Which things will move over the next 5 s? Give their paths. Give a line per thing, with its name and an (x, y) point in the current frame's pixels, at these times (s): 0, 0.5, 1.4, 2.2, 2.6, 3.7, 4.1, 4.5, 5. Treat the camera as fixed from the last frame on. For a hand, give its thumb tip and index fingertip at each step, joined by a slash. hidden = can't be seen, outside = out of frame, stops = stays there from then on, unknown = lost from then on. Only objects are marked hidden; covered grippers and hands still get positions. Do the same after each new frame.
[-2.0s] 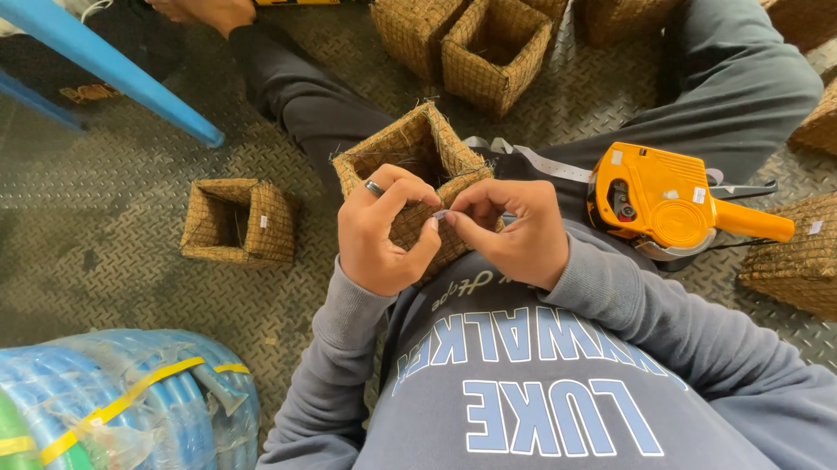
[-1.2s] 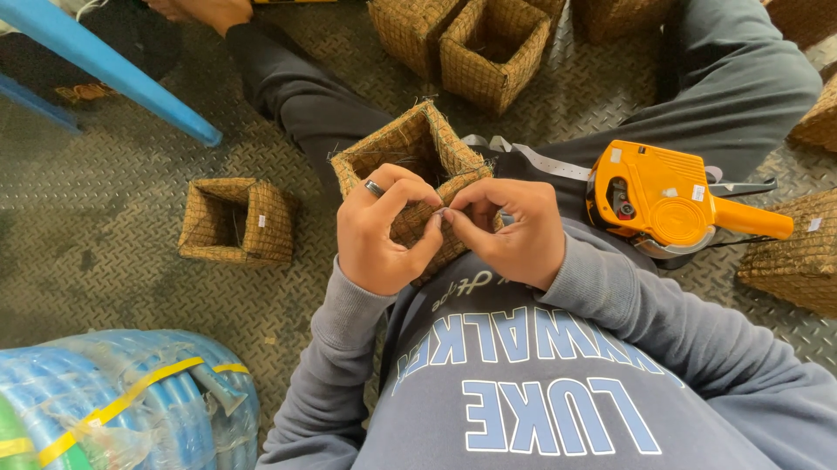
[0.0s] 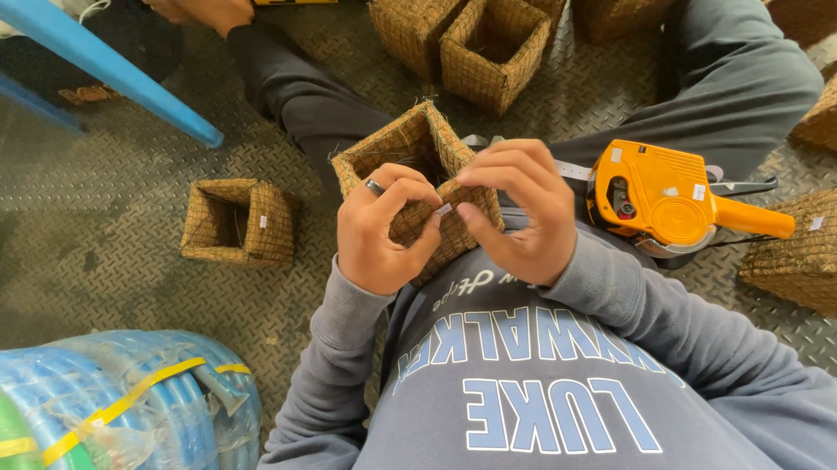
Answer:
square woven coir planter: (415, 184) (418, 185) (428, 192) (425, 195) (436, 186) (438, 172) stops
left hand: (435, 209)/(439, 207) (440, 209)/(445, 208) (446, 214)/(447, 210) (448, 216)/(445, 209) (443, 214)/(448, 198) (433, 212)/(432, 192) (431, 218)/(429, 198) (431, 220)/(433, 200) (433, 224)/(439, 201)
right hand: (460, 197)/(458, 186) (451, 204)/(449, 195) (453, 211)/(460, 198) (454, 212)/(460, 200) (469, 217)/(470, 199) stops

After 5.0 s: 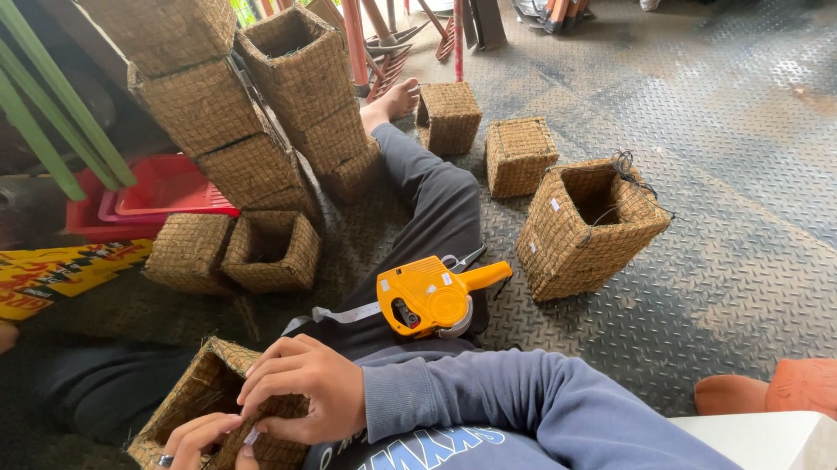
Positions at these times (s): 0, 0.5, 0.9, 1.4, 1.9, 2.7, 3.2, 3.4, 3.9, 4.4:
square woven coir planter: (220, 409) (218, 412) (217, 412) (217, 411) (216, 412) (217, 421) (218, 422) (217, 423) (217, 425) (214, 430)

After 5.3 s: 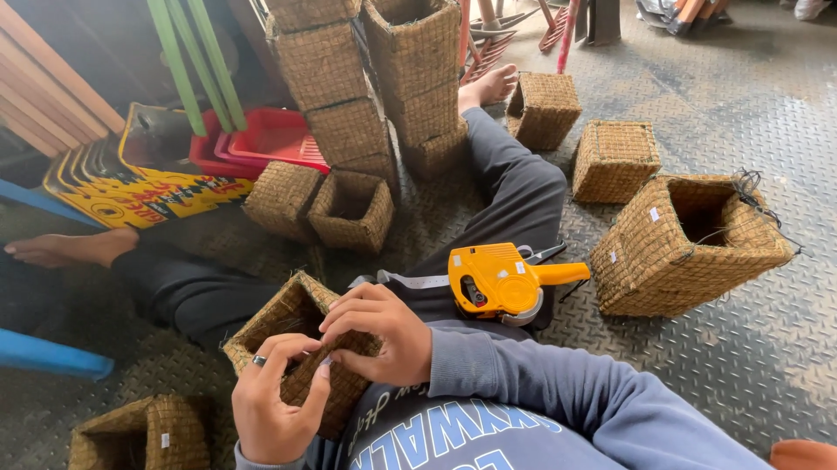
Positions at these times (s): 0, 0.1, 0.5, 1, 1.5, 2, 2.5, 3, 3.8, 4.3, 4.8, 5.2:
right hand: (331, 353)/(326, 345) (330, 353)/(326, 345) (331, 355)/(326, 347) (331, 354)/(327, 347) (332, 352)/(328, 349) (327, 370)/(314, 335) (321, 369)/(313, 342) (321, 365)/(314, 340) (325, 347)/(313, 337) stops

